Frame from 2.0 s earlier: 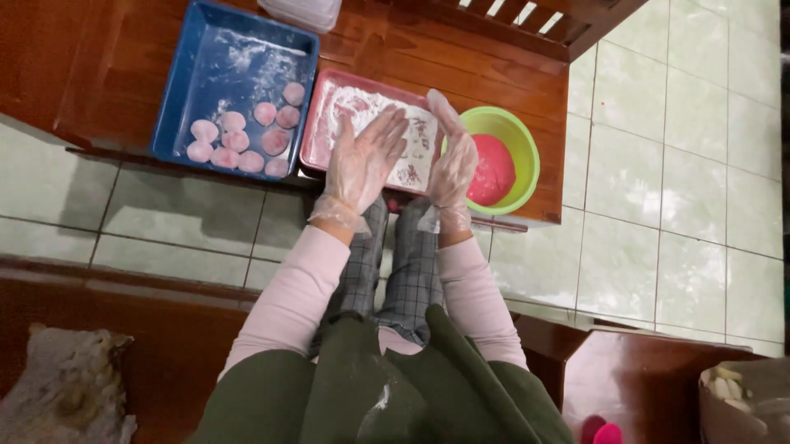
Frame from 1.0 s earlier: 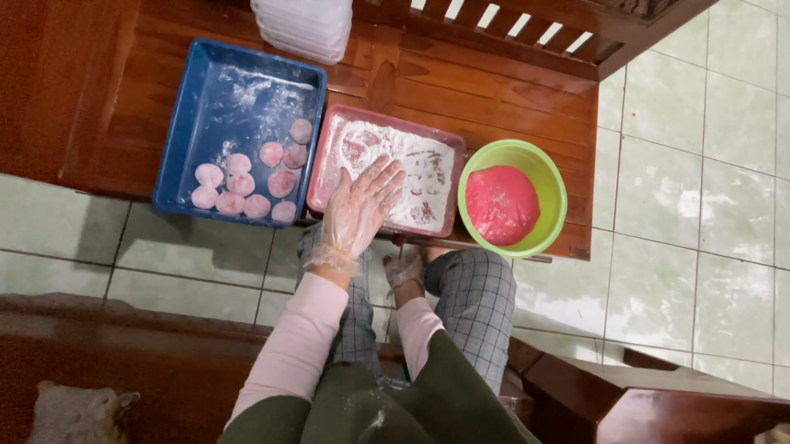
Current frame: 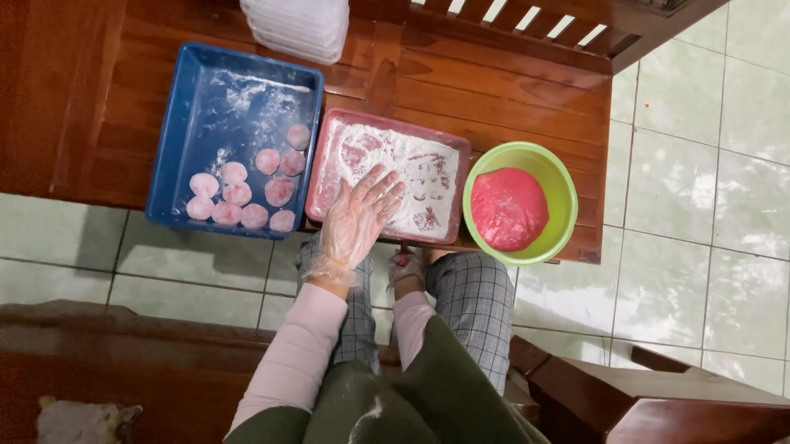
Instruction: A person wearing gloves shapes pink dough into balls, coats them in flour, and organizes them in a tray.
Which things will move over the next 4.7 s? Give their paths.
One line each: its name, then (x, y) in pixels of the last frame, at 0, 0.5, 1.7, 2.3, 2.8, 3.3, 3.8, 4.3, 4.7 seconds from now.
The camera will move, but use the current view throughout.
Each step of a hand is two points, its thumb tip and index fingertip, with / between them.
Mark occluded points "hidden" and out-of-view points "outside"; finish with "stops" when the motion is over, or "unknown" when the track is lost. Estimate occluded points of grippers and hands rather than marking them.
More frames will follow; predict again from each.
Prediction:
small pink dough ball: (402, 259) (401, 259) (419, 265) (389, 265) (423, 260) (405, 274) (413, 285) (422, 267) (414, 237)
left hand: (340, 177)/(381, 166) (339, 193)/(374, 182) (397, 252)/(407, 236) (391, 251)/(402, 255) (389, 260)/(429, 245) (397, 253)/(413, 249) (410, 267)/(421, 268) (421, 252)/(437, 248) (414, 225)/(423, 211)
right hand: (407, 246)/(406, 246) (405, 252)/(400, 253) (408, 272)/(421, 235) (422, 282)/(439, 247) (426, 261)/(424, 244) (423, 277)/(432, 263) (418, 280)/(418, 266) (431, 263)/(435, 241) (464, 253)/(477, 224)

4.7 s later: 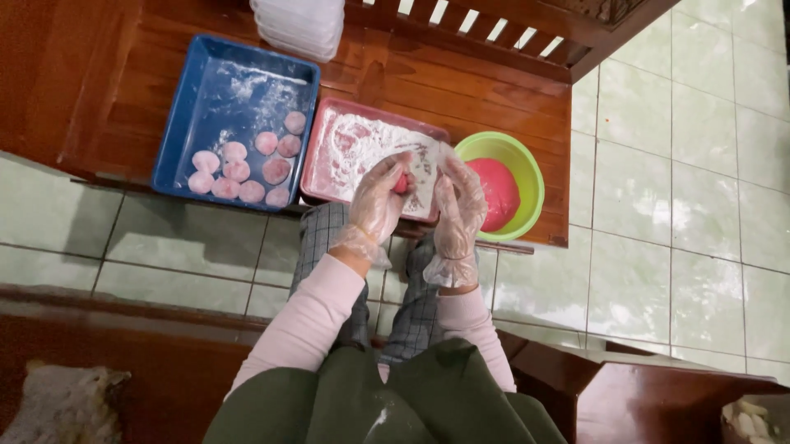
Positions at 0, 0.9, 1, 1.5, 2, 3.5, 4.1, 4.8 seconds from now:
small pink dough ball: (401, 183) (424, 161) (401, 172) (413, 173) (419, 183) (390, 169) (372, 159) (388, 185)
left hand: (401, 171)/(409, 162) (385, 151)/(405, 137) (391, 155)/(409, 139) (397, 155)/(423, 143) (411, 176)/(414, 164) (320, 145)/(339, 141) stops
right hand: (442, 184)/(452, 163) (438, 159)/(427, 156) (401, 167)/(395, 151) (418, 172)/(421, 157) (445, 169)/(428, 166) (389, 174)/(388, 166) (369, 160)/(369, 153) (395, 186)/(387, 189)

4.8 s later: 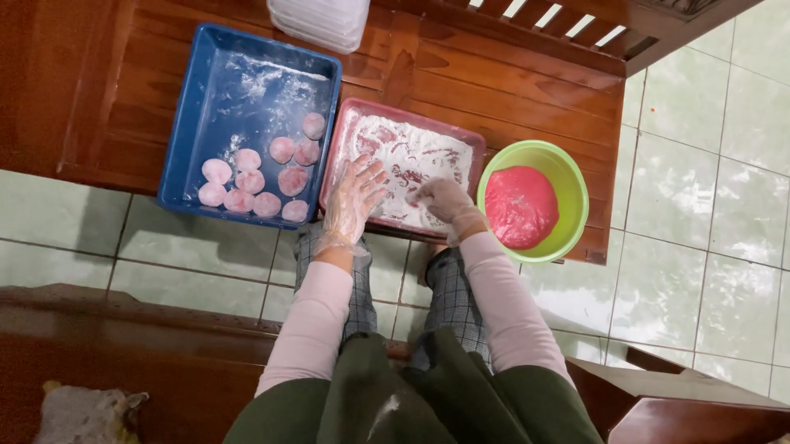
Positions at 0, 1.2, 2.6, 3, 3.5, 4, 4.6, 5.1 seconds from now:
small pink dough ball: (415, 197) (416, 183) hidden (412, 185) hidden hidden hidden (245, 144)
left hand: (346, 160)/(366, 154) (347, 161)/(366, 155) (394, 167)/(398, 166) (420, 181)/(421, 170) (424, 182)/(422, 180) (252, 122)/(259, 126) (224, 136)/(201, 127) (415, 150)/(423, 130)
right hand: (423, 199)/(413, 200) (418, 188)/(427, 185) (424, 182)/(437, 163) (442, 188)/(450, 167) (446, 182)/(453, 165) (444, 181)/(450, 166) (439, 174)/(446, 157) (451, 187)/(451, 177)

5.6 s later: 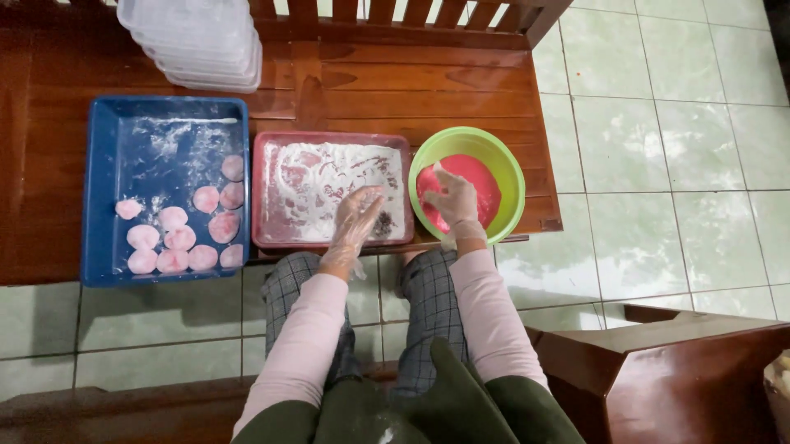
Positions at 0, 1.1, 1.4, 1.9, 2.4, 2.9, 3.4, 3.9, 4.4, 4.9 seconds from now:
piece of pink dough: hidden (429, 187) (432, 184) (435, 184) (437, 191) (433, 189) (442, 187) (485, 160) (395, 194) (347, 221)
left hand: (387, 197)/(380, 187) (415, 214)/(413, 195) (432, 213)/(423, 174) (443, 199)/(435, 171) (437, 204)/(436, 181) (434, 196)/(431, 173) (432, 197)/(421, 174) (438, 202)/(426, 172) (391, 197)/(393, 182) (339, 217)/(346, 204)
right hand: (421, 196)/(434, 171) (431, 191)/(431, 177) (428, 192)/(435, 175) (433, 183)/(436, 168) (426, 210)/(438, 167) (432, 194)/(429, 186) (448, 185)/(449, 178) (495, 177)/(498, 153) (396, 202)/(398, 178) (369, 209)/(374, 187)

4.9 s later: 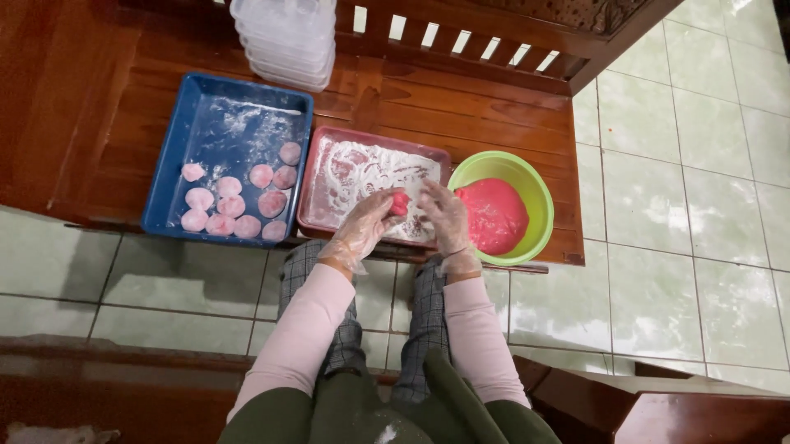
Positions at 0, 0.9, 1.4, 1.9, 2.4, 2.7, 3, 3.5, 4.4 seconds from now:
piece of pink dough: (399, 203) (383, 212) (395, 210) (400, 204) (406, 202) (393, 198) (380, 199) (398, 206) (394, 204)
left hand: (393, 198)/(400, 189) (380, 202)/(383, 201) (400, 204)/(397, 206) (388, 197)/(389, 203) (383, 200)/(387, 204) (386, 202)/(384, 202) (380, 195)/(380, 194) (401, 209)/(400, 210) (390, 202)/(391, 211)
right hand: (420, 197)/(426, 179) (389, 211)/(392, 198) (385, 218)/(396, 191) (414, 196)/(414, 198) (431, 193)/(432, 194) (405, 208)/(402, 191) (410, 204)/(409, 187) (395, 199)/(397, 197) (384, 216)/(393, 209)

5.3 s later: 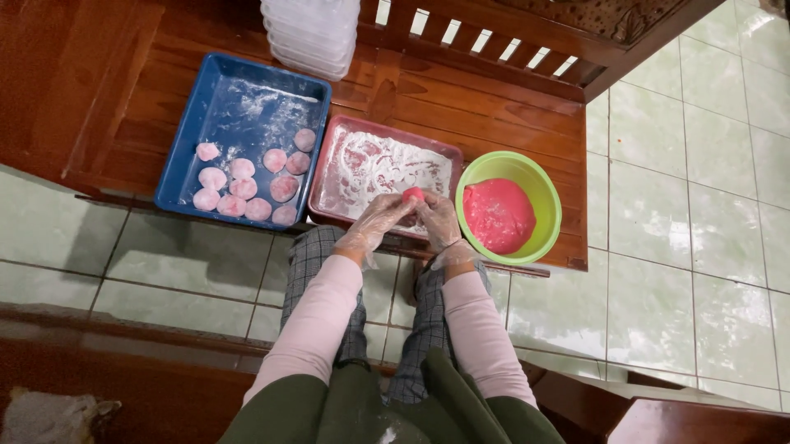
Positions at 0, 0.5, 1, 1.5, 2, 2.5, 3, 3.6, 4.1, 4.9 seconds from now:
left hand: (420, 194)/(420, 215) (419, 203)/(418, 211) (404, 186)/(412, 211) (401, 194)/(400, 204) (410, 187)/(408, 196) (399, 182)/(400, 190) (396, 176)/(404, 185) (402, 186)/(402, 193) (404, 187)/(404, 193) (406, 180)/(411, 192)
right hand: (412, 197)/(407, 193) (442, 182)/(441, 193) (419, 193)/(425, 185) (422, 194)/(426, 171) (405, 198)/(405, 189) (427, 186)/(427, 190) (427, 186)/(431, 185) (404, 197)/(421, 167) (421, 184)/(419, 185) (430, 193)/(428, 180)

